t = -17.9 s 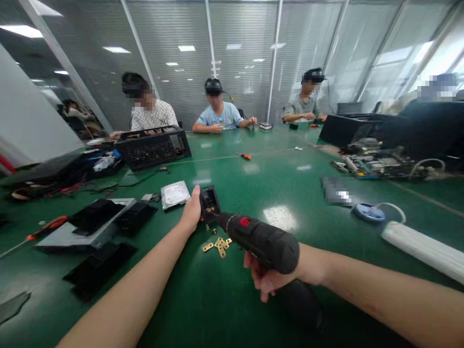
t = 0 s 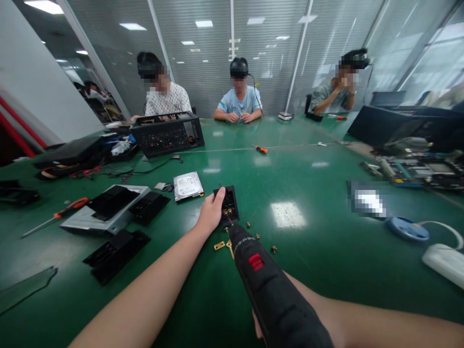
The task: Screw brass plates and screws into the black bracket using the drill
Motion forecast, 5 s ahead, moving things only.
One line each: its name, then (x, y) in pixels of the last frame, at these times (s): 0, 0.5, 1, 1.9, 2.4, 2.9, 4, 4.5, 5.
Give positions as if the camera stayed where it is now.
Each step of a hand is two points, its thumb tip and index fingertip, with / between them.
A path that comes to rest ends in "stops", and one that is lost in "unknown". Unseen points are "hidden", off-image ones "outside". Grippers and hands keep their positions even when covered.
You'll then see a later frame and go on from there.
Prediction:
black cordless drill: hidden (266, 292) (275, 286) (288, 250) (286, 246) (285, 247) (304, 241) stops
black box-shaped bracket: (228, 206) (228, 206) (228, 206) (223, 202) (221, 201) (219, 199) (223, 199) (224, 200) hidden
left hand: (224, 189)/(227, 203) (223, 190)/(226, 203) (222, 189)/(226, 203) (216, 184)/(221, 198) (215, 184)/(219, 199) (212, 182)/(219, 195) (215, 182)/(220, 194) (217, 182)/(221, 199) unknown

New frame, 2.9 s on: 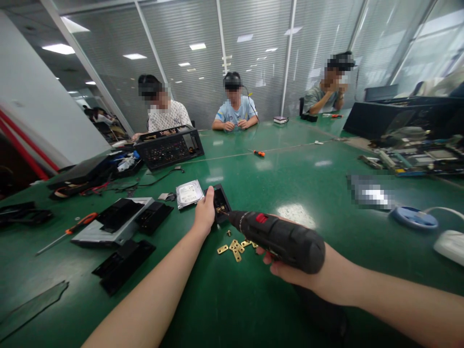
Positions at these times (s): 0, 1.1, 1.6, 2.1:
black cordless drill: (284, 242) (302, 235) stops
right hand: (274, 270)/(257, 224) (290, 262)/(269, 218) (289, 265)/(269, 218) (289, 267)/(269, 217)

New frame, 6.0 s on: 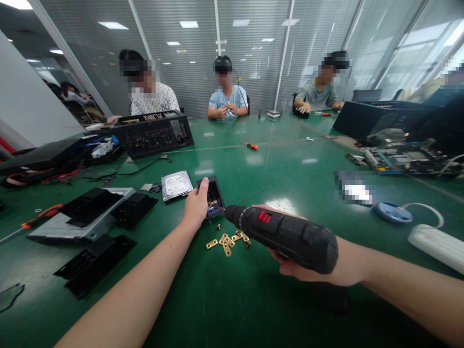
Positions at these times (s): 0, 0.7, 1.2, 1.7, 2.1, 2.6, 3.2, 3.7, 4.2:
right hand: (283, 277)/(258, 208) (283, 277)/(255, 209) (284, 276)/(255, 209) (283, 276)/(256, 208) (283, 277)/(257, 209) (284, 275)/(257, 208) (283, 276)/(255, 231) (283, 279)/(255, 208) (282, 276)/(256, 208)

